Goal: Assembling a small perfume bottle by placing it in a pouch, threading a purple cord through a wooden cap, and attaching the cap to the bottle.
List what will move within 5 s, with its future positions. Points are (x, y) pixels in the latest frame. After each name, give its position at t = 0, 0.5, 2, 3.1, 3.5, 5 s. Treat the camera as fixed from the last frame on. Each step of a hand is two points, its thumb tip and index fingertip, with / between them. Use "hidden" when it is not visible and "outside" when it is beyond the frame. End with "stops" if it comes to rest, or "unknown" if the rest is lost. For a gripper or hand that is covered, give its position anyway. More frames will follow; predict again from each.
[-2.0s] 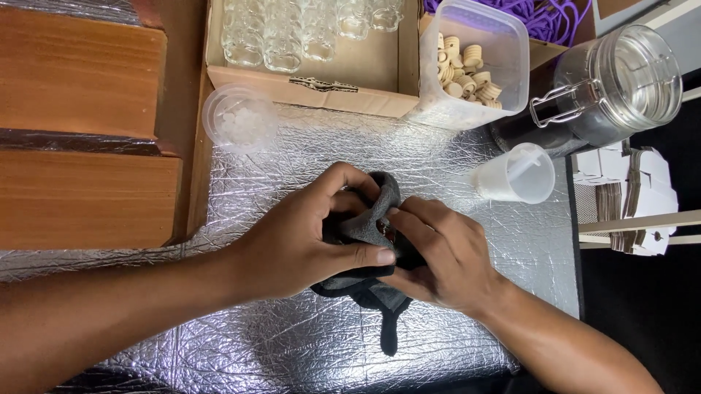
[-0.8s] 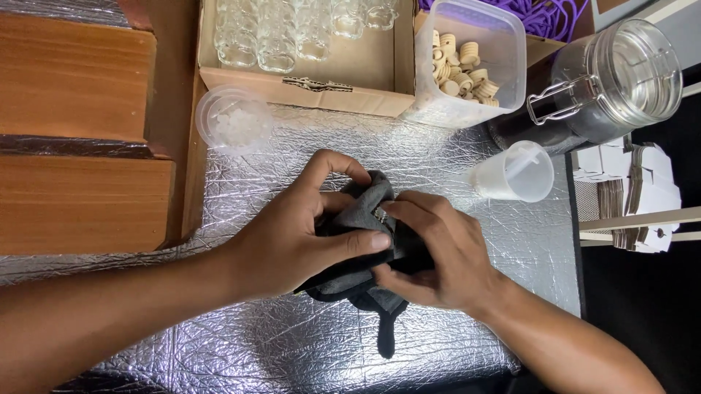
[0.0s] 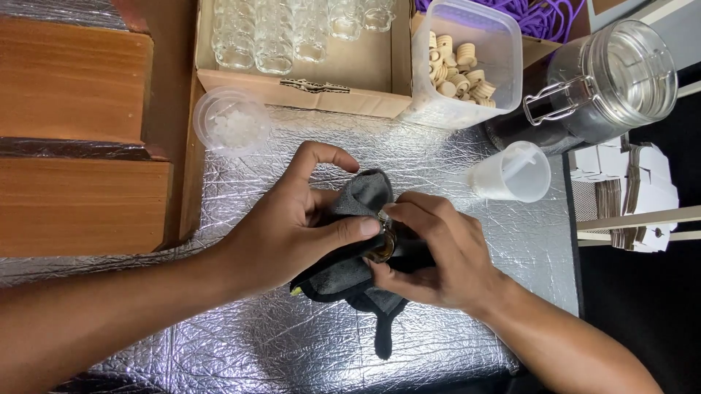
small glass bottle of amber perfume: (381, 241) (381, 238) (391, 247) (382, 226) (390, 218) (385, 220)
left hand: (372, 228)/(356, 177) (372, 239)/(362, 181) (374, 253)/(363, 181) (372, 233)/(359, 179) (362, 211)/(346, 179) (357, 201)/(373, 205)
right hand: (370, 260)/(395, 212) (368, 262)/(392, 213) (374, 267)/(405, 222) (375, 254)/(382, 198) (386, 238)/(401, 185) (376, 241)/(399, 187)

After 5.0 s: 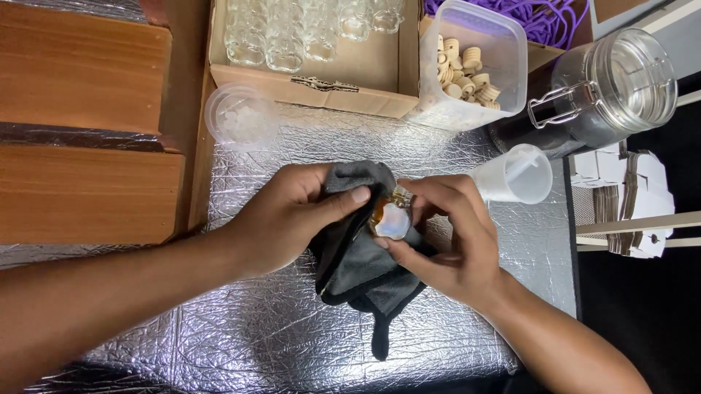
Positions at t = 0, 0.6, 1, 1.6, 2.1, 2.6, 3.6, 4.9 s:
dark gray microfiber cloth: (361, 252) (364, 269) (361, 257) (362, 256) (371, 250) (375, 256) (374, 257) (363, 269)
small glass bottle of amber perfume: (391, 217) (387, 234) (393, 225) (390, 211) (391, 216) (394, 219) (395, 234) (383, 231)
left hand: (364, 197)/(379, 202) (380, 263)/(392, 223) (380, 236)/(387, 214) (377, 242)/(389, 203) (369, 218)/(383, 198) (373, 255)/(391, 203) (372, 250)/(379, 218) (385, 262)/(390, 231)
right hand: (381, 237)/(405, 184) (378, 259)/(398, 209) (384, 252)/(406, 200) (379, 285)/(411, 189) (416, 221)/(415, 209) (418, 219)/(414, 210) (416, 224)/(411, 215) (367, 267)/(389, 205)

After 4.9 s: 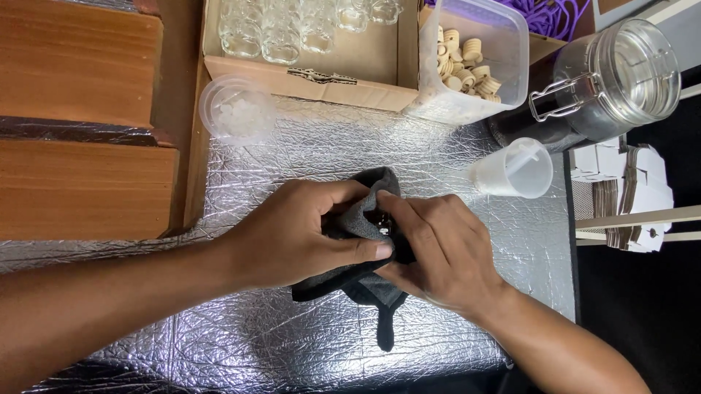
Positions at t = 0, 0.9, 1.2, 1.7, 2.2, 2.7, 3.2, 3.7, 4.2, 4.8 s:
dark gray microfiber cloth: (361, 263) (366, 252) (365, 255) (369, 252) (373, 249) (376, 256) (375, 258) (368, 249) (368, 247) (360, 232)
small glass bottle of amber perfume: (382, 224) (385, 210) (386, 216) (386, 215) (386, 215) (384, 229) (383, 234) (388, 221) (384, 218) (407, 181)
left hand: (384, 255)/(389, 224) (372, 238)/(377, 207) (367, 228)/(355, 220) (365, 234)/(380, 177) (362, 229)/(386, 180) (364, 244)/(383, 197) (355, 240)/(375, 225) (364, 223)/(376, 196) (362, 219)/(379, 193) (357, 187)/(350, 163)
right hand: (366, 261)/(388, 198) (384, 229)/(402, 185) (382, 241)/(400, 192) (385, 249)/(402, 188) (411, 210)/(414, 188) (410, 217)/(421, 189) (408, 224)/(403, 209) (411, 220)/(407, 201) (410, 215)/(406, 199) (433, 193)/(442, 175)

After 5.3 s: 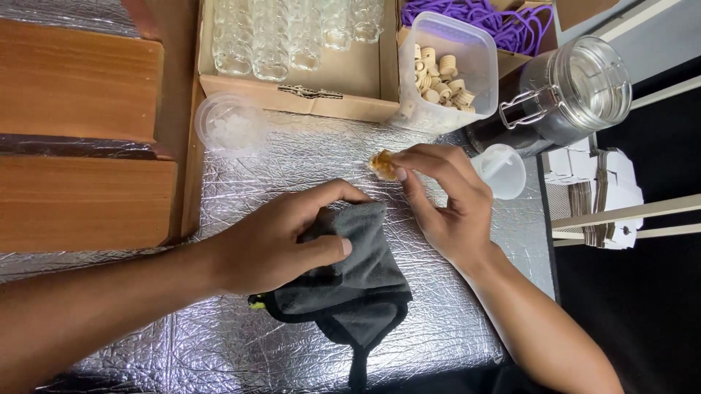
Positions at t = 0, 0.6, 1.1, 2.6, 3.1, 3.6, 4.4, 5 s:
dark gray microfiber cloth: (342, 274) (349, 275) (362, 282) (359, 244) (364, 267) (363, 268) (312, 293) (147, 348)
left hand: (351, 246)/(371, 225) (350, 245)/(356, 216) (381, 292)/(369, 233) (356, 301)/(356, 297) (387, 334)/(383, 324) (368, 310)/(386, 234) (330, 362)/(337, 262) outside/(132, 302)
right hand: (400, 174)/(397, 161) (389, 218)/(390, 220) (416, 243)/(437, 258) (416, 239)/(407, 238) (397, 245)/(407, 260) (401, 263)/(394, 240) (360, 329)/(348, 254) (307, 368)/(271, 315)

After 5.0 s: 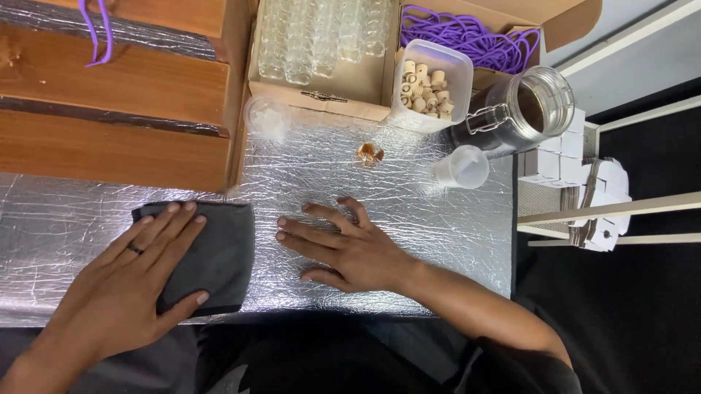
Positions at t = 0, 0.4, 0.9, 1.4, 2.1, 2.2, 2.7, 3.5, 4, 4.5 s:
small glass bottle of amber perfume: (369, 154) (369, 154) (369, 154) (368, 156) (366, 186) (366, 188) (359, 172) (358, 182) (349, 164) (348, 164)
left hand: (205, 298)/(201, 217) (305, 215)/(318, 198) (346, 158)/(365, 142) (340, 156)/(355, 147) (358, 195)/(382, 164) (360, 199)/(380, 165) (355, 186)/(368, 150) (353, 201)/(364, 163) (353, 183)/(353, 145) (346, 176)/(356, 135)
right hand: (299, 279)/(279, 239) (355, 215)/(353, 193) (382, 161)/(395, 139) (377, 151)/(375, 141) (380, 171)/(368, 171) (378, 169)/(366, 171) (388, 155)/(375, 162) (394, 152)/(385, 156) stops

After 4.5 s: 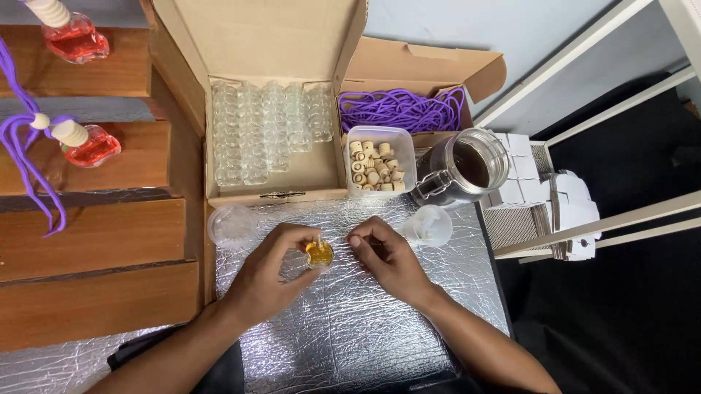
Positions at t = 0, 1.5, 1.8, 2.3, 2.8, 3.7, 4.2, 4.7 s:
small glass bottle of amber perfume: (319, 253) (327, 282) (313, 255) (318, 263) (321, 268) (327, 281) (326, 276) (316, 257)
wooden bottle cap: hidden hidden hidden (341, 193) (341, 229) (358, 253) (356, 240) (353, 238)
left hand: (317, 273)/(318, 234) (320, 296)/(332, 267) (312, 277)/(313, 239) (314, 282)/(317, 246) (325, 289)/(324, 256) (322, 297)/(333, 268) (320, 292)/(329, 260) (316, 276)/(316, 238)
right hand: (354, 238)/(351, 247) (362, 148)/(365, 146) (357, 157)/(370, 150) (345, 206)/(350, 186) (334, 240)/(335, 226) (350, 266)/(353, 243) (348, 252)/(351, 227) (351, 250)/(351, 226)

